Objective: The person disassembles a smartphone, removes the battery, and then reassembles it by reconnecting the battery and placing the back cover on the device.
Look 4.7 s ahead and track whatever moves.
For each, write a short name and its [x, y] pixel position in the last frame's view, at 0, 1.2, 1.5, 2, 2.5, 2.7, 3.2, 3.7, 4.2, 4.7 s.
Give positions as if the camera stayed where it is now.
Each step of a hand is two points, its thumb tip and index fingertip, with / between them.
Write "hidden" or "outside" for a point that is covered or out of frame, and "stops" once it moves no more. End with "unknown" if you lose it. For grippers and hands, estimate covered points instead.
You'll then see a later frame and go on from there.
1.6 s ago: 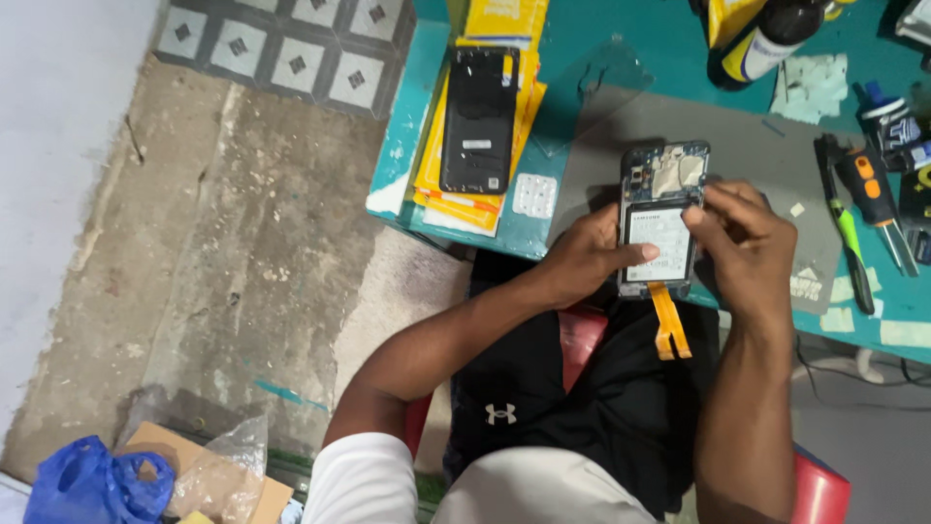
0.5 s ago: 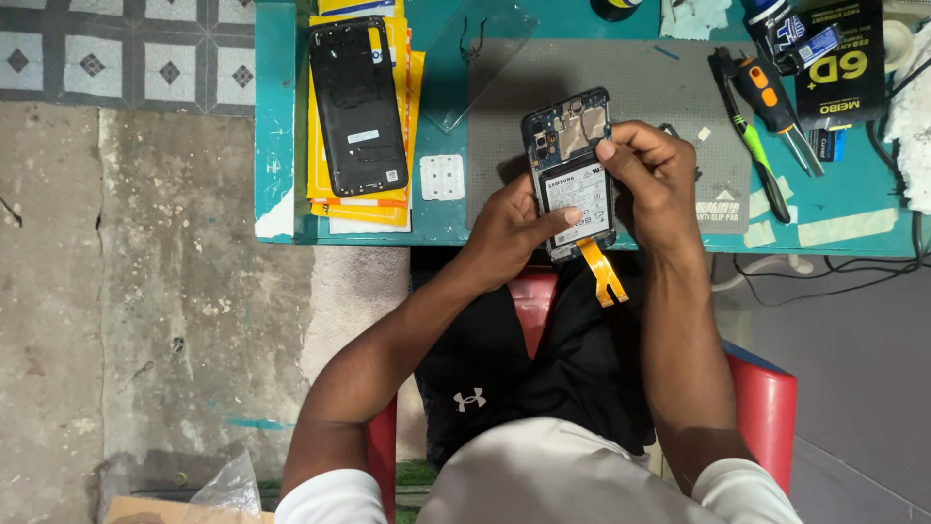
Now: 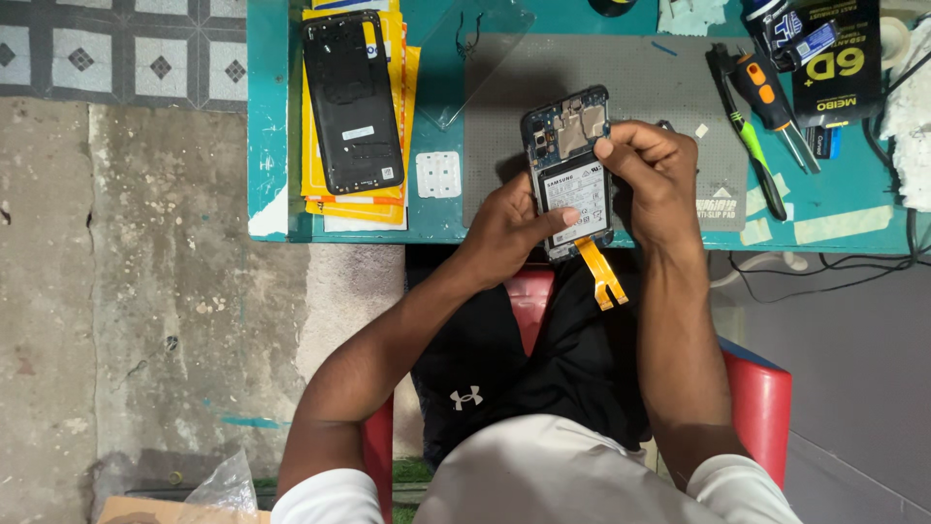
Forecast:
opened smartphone with exposed battery and orange flex cable: [570, 175] [570, 170] [571, 168] [569, 170] [570, 168] [573, 163] [576, 163] [574, 152] [569, 154] [569, 158]
left hand: [574, 216]/[573, 183] [575, 213]/[576, 179] [570, 209]/[574, 169] [571, 208]/[574, 167] [572, 203]/[578, 155] [574, 198]/[579, 154] [571, 194]/[580, 150] [571, 182]/[579, 140] [568, 188]/[573, 140] [567, 190]/[573, 144]
right hand: [601, 144]/[591, 149] [602, 141]/[589, 146] [602, 136]/[588, 127] [600, 136]/[592, 125] [603, 130]/[594, 123] [606, 127]/[595, 119] [606, 132]/[593, 120] [605, 184]/[599, 126] [618, 256]/[612, 146] [625, 281]/[593, 227]

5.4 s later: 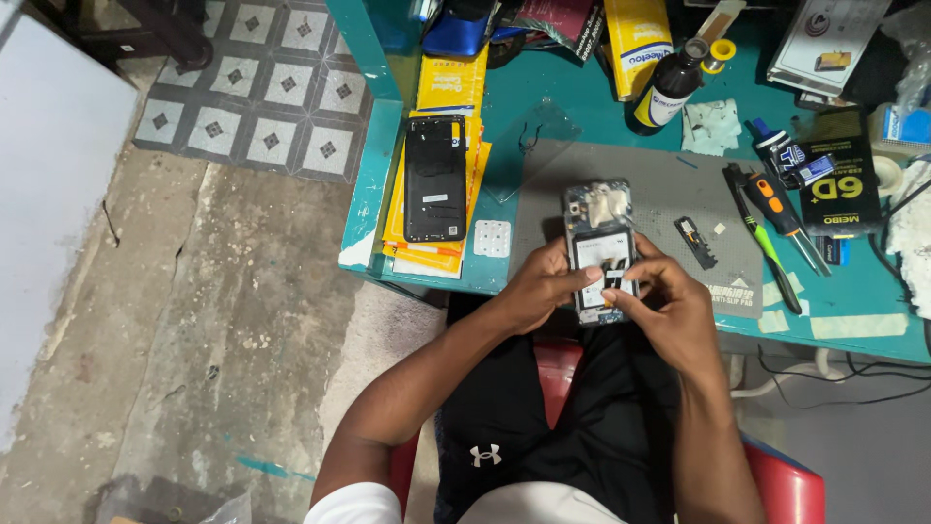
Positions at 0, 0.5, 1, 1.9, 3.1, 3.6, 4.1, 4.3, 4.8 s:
opened smartphone with exposed battery and orange flex cable: [601, 252] [593, 252] [580, 251] [572, 248] [570, 247] [583, 245] stops
small black plastic speaker module: [695, 242] [695, 242] [686, 241] [680, 244] [681, 284] [713, 274] [731, 262] stops
left hand: [597, 273]/[607, 249] [592, 269]/[599, 245] [581, 263]/[588, 244] [568, 253]/[577, 242] [563, 250]/[573, 234] [573, 244]/[586, 229] stops
right hand: [611, 297]/[627, 286] [611, 278]/[623, 246] [665, 252]/[685, 235] [675, 272]/[694, 243] [679, 287]/[682, 282] [696, 275]/[710, 267] [698, 269]/[709, 254] [702, 269]/[720, 256] [702, 268]/[739, 241]

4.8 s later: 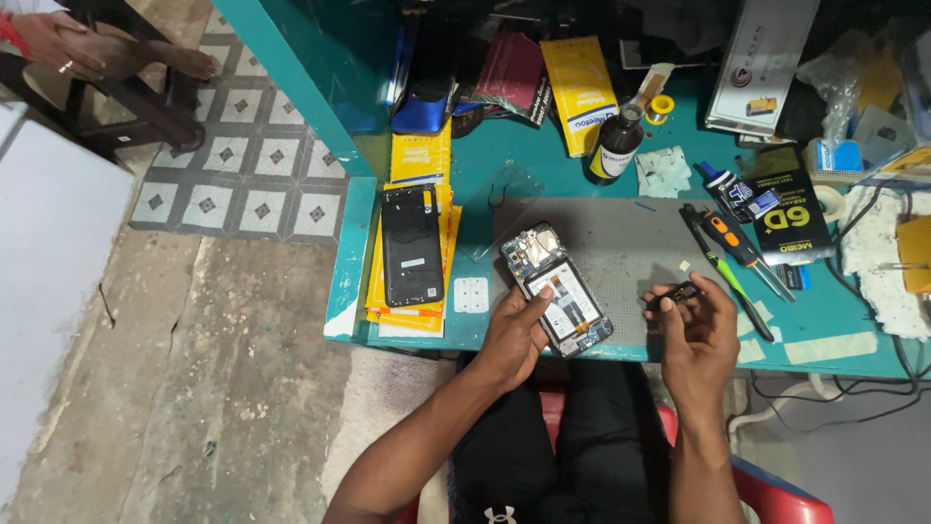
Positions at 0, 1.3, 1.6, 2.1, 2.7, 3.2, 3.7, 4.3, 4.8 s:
opened smartphone with exposed battery and orange flex cable: [557, 290] [564, 292] [563, 291] [580, 288] [645, 260] [637, 265] [598, 281] [558, 294] [542, 293]
small black plastic speaker module: [675, 294] [646, 250] [619, 277] hidden hidden hidden hidden [604, 298] [641, 284]
left hand: [547, 290]/[560, 280] [553, 292]/[568, 280] [554, 293]/[567, 279] [574, 295]/[584, 277] [682, 488]/[668, 472] [684, 497]/[667, 477] [549, 340]/[495, 284] [561, 313]/[560, 296] [545, 308]/[543, 284]
right hand: [666, 303]/[694, 275] [634, 247]/[646, 232] [612, 291]/[599, 277] [600, 300]/[601, 288] [665, 281]/[652, 271] [657, 281]/[643, 275] [620, 291]/[610, 282] [584, 301]/[582, 281] [621, 294]/[667, 251]

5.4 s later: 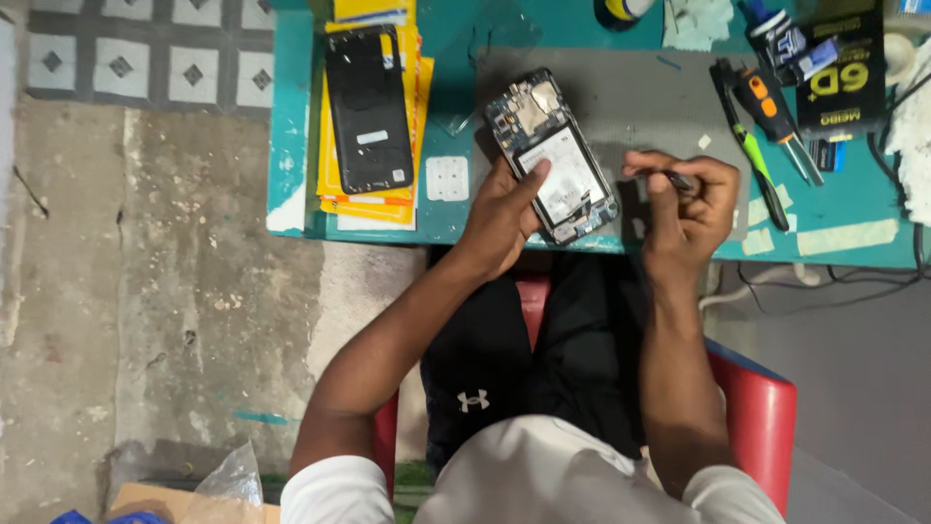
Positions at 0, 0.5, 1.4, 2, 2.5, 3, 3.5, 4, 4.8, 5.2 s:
opened smartphone with exposed battery and orange flex cable: [551, 156] [549, 160] [550, 161] [553, 164] [542, 162] [536, 174] stops
small black plastic speaker module: [678, 182] [601, 238] [588, 222] [582, 227] [600, 217] [633, 196] hidden hidden [640, 187] [640, 187]
left hand: [541, 160]/[551, 137] [545, 177]/[554, 152] [556, 179]/[553, 149] [560, 184]/[554, 150] [546, 185]/[535, 152] [542, 189]/[532, 159] [543, 192]/[541, 169] [542, 195]/[540, 170] [541, 195]/[536, 173] [539, 195]/[532, 162]
right hand: [655, 177]/[680, 176] [590, 225]/[602, 230] [614, 235]/[586, 203] [576, 248]/[591, 214] [585, 244]/[616, 205] [625, 218]/[641, 188] [595, 226]/[602, 216] [598, 224]/[603, 218] [595, 219]/[599, 220] [618, 222]/[627, 197]

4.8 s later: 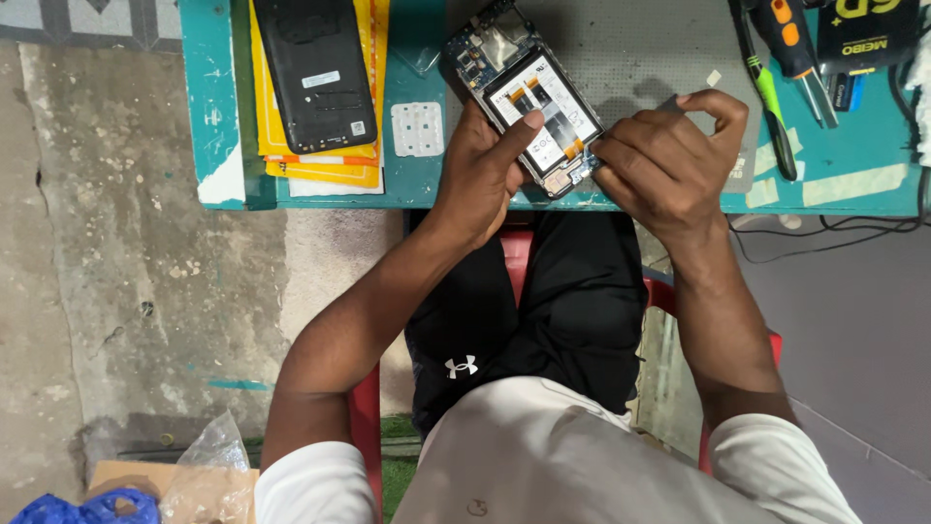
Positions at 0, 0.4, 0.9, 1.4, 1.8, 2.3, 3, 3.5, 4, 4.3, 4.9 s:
opened smartphone with exposed battery and orange flex cable: [522, 99] [528, 93] [519, 96] [513, 97] [506, 98] [505, 101] [563, 101] [573, 99] [654, 34] [649, 26] [620, 36]
left hand: [533, 117]/[527, 86] [532, 119]/[522, 73] [512, 128]/[512, 78] [505, 135]/[508, 89] [502, 134]/[513, 102] [505, 139]/[510, 102] [549, 141]/[549, 77] [555, 143]/[562, 76] [588, 185]/[597, 125] [571, 153]/[586, 114] [565, 151]/[569, 119]
right hand: [598, 145]/[603, 147] [627, 150]/[641, 120] [577, 161]/[611, 141] [572, 160]/[607, 139] [570, 160]/[598, 143] [576, 162]/[601, 148] [603, 175]/[600, 158] [604, 184]/[603, 179] [630, 147]/[620, 146] [599, 150]/[589, 141] [584, 151]/[580, 148]

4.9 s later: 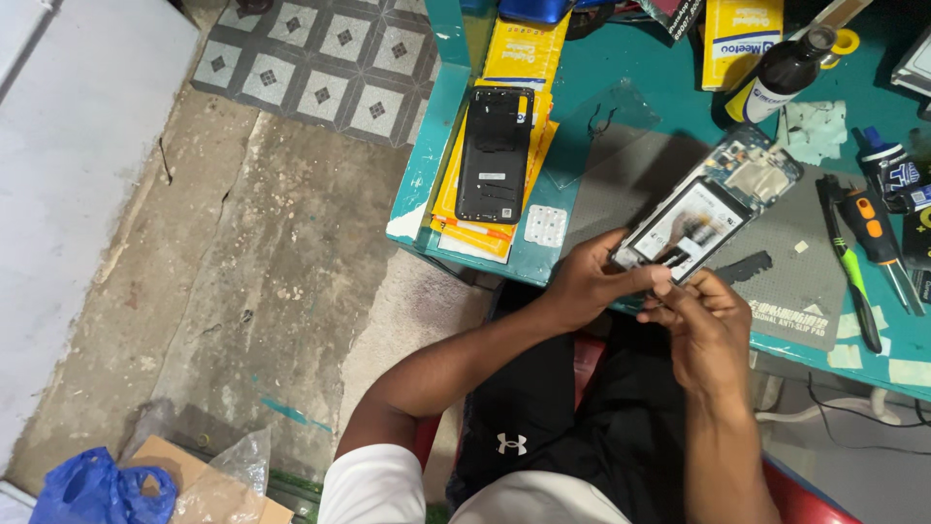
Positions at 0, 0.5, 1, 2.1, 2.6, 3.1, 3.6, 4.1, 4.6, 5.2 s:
opened smartphone with exposed battery and orange flex cable: [707, 210] [634, 218] [612, 236] [599, 249] [594, 260] stops
left hand: [654, 276]/[658, 257] [649, 262]/[657, 253] [635, 278]/[639, 252] [620, 291]/[626, 271] [619, 296]/[619, 270] stops
right hand: [668, 282]/[665, 279] [677, 281]/[678, 260] [680, 284]/[710, 264] [671, 285]/[698, 270] [668, 289]/[698, 271] [673, 283]/[696, 270] [675, 283]/[704, 262] [674, 284]/[700, 264] [670, 285]/[695, 266] [668, 287]/[692, 269]

